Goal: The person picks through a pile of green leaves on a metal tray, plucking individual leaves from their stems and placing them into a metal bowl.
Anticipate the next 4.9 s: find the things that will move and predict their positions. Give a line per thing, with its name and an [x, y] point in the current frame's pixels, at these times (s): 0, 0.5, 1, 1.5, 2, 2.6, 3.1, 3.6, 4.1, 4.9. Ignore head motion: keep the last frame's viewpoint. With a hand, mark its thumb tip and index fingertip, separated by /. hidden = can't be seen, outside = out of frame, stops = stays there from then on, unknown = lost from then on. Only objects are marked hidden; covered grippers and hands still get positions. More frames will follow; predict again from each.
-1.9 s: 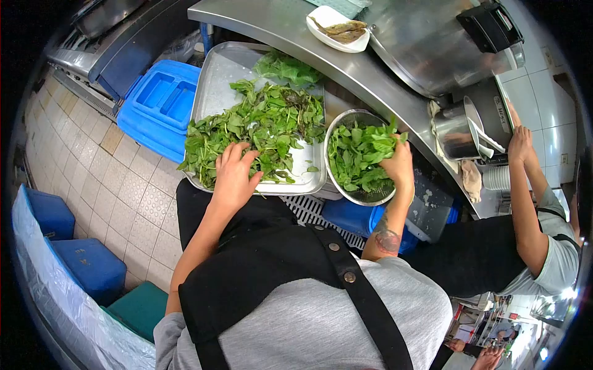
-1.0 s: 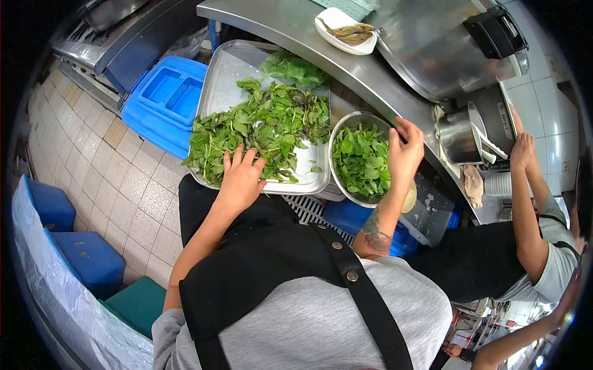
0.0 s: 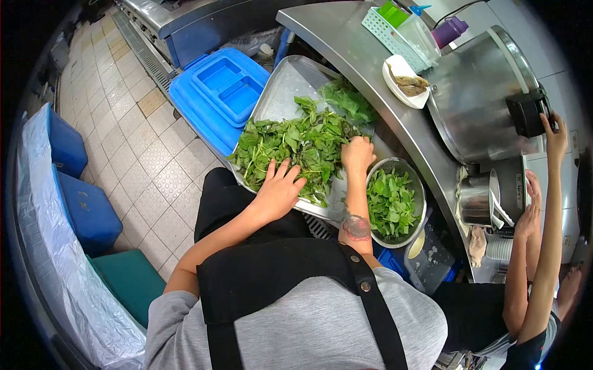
bunch of leafy stems: [347, 144] [351, 121] [328, 118] hidden hidden hidden hidden hidden hidden hidden
left hand: [294, 199]/[303, 179] [296, 198]/[304, 181] [198, 156]/[193, 150] [139, 140]/[136, 136] [113, 160]/[112, 156] [211, 94]/[215, 87] [209, 95]/[213, 88] [233, 98]/[240, 90] [226, 91]/[232, 83] [223, 111]/[230, 102]
right hand: [345, 145]/[353, 143] [372, 128]/[379, 129] [345, 140]/[363, 128] [326, 117]/[337, 104] [350, 108]/[357, 99] [320, 124]/[326, 127] [335, 109]/[337, 108] [310, 121]/[315, 134] [319, 122]/[321, 125] [331, 126]/[342, 117]

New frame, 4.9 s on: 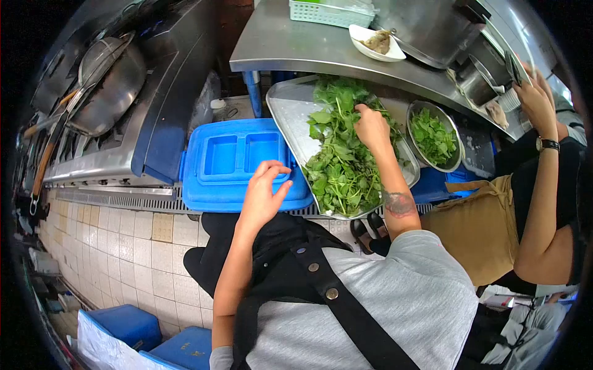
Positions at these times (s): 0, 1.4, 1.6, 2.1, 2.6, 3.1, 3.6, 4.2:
leafy green sprig: [345, 116] [303, 138] [276, 137] [303, 142] [301, 146] [293, 150] [288, 162] [276, 164]
left hand: [289, 184]/[287, 172] [290, 143]/[295, 147] [270, 141]/[274, 142] [291, 158]/[290, 151] [288, 157]/[290, 154] [287, 157]/[291, 154] [284, 165]/[285, 166] [272, 160]/[275, 158]
right hand: [361, 122]/[362, 108] [318, 159]/[320, 160] [329, 162]/[328, 160] [327, 148]/[327, 146] [307, 159]/[304, 153] [315, 147]/[311, 152] [309, 160]/[302, 153] [328, 133]/[323, 136]

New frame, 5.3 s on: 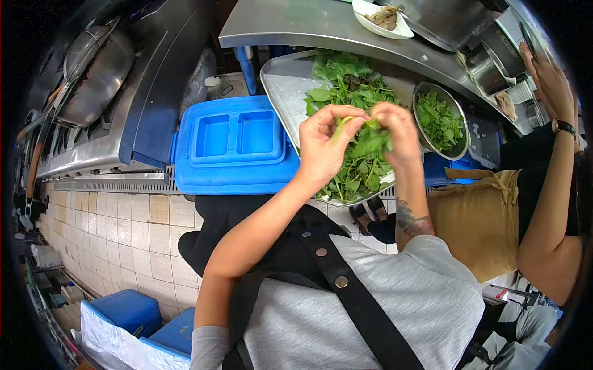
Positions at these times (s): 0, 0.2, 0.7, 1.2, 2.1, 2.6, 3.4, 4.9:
leafy green sprig: hidden hidden hidden hidden hidden hidden [370, 112] [316, 136]
left hand: [362, 121]/[362, 117] [354, 127]/[356, 116] [317, 150]/[313, 134] [308, 152]/[306, 140] [313, 172]/[297, 165] [282, 168]/[274, 160] [284, 165]/[264, 150] [283, 156]/[287, 145]
right hand: [379, 116]/[370, 115] [451, 101]/[449, 95] [469, 117]/[470, 116] [459, 122]/[460, 122] [360, 134]/[364, 126] [387, 122]/[389, 119] [382, 106]/[389, 90] [351, 120]/[348, 107]

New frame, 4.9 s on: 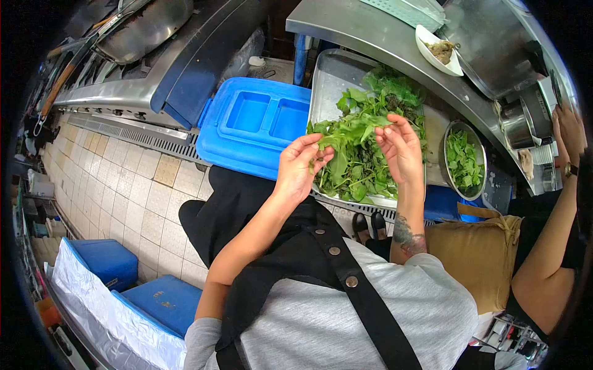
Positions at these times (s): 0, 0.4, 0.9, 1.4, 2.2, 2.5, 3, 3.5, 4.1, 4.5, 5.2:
leafy green sprig: [352, 134] [348, 132] [308, 119] [308, 132] [328, 151] [336, 149] [315, 155] [319, 149] [318, 157] [319, 159] [498, 151]
left hand: [316, 144]/[323, 135] [343, 151]/[346, 141] [306, 136]/[311, 130] [289, 139]/[298, 136] [321, 163]/[326, 159] [321, 164]/[324, 162] [310, 160]/[310, 156] [304, 154]/[306, 154] [308, 153]/[307, 161] [305, 160]/[310, 168] [349, 175]/[354, 153]
right hand: [387, 129]/[388, 116] [349, 149]/[359, 142] [357, 142]/[355, 137] [363, 131]/[365, 125] [332, 149]/[334, 143] [364, 122]/[357, 125] [320, 159]/[314, 147] [334, 148]/[333, 139] [322, 159]/[320, 153] [324, 154]/[321, 152] [500, 147]/[502, 146]

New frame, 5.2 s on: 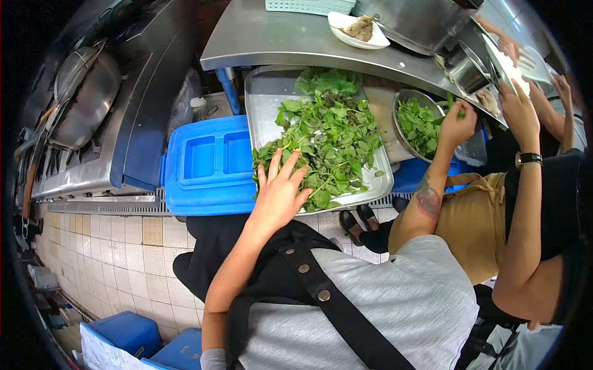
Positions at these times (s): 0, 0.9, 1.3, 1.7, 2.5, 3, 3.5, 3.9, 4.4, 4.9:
rectangular metal tray of greens: [317, 139] [311, 137] [308, 131] stops
leafy green sprig: hidden hidden hidden hidden hidden [349, 118] [286, 171] stops
left hand: [307, 192]/[304, 168] [303, 212]/[304, 192] [302, 212]/[302, 191] [302, 212]/[303, 191] [303, 205]/[309, 189] [299, 200]/[301, 188] [289, 190]/[280, 182] [278, 189]/[277, 184] [274, 189]/[274, 181] [273, 187]/[271, 183]
right hand: [454, 103]/[456, 102] [333, 141]/[331, 125] [332, 141]/[339, 125] [339, 127]/[356, 112] [364, 99]/[354, 99] [345, 120]/[346, 116] [283, 178]/[279, 170] [297, 176]/[283, 170] [290, 178]/[284, 171] [291, 179]/[287, 167]

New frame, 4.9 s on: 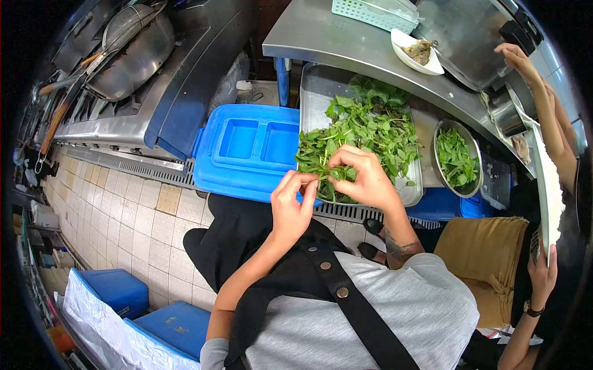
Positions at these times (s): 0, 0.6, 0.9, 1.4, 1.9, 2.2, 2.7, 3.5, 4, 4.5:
leafy green sprig: [330, 174] [326, 166] [325, 165] [307, 163] [295, 150] [294, 159] [306, 162] [337, 157] hidden hidden
left hand: [315, 183]/[315, 179] [315, 180]/[314, 180] [315, 181]/[315, 180] [304, 176]/[304, 175] [285, 164]/[288, 166] [286, 171]/[286, 170] [295, 171]/[300, 168] [326, 169]/[321, 154] [330, 187]/[330, 171] [330, 193]/[332, 181]
right hand: [335, 180]/[334, 167] [338, 155]/[338, 152] [369, 130]/[367, 126] [441, 80]/[439, 78] [316, 159]/[312, 154] [301, 168]/[295, 169] [304, 171]/[303, 168] [407, 127]/[406, 127] [390, 137]/[392, 136] [405, 117]/[404, 117]

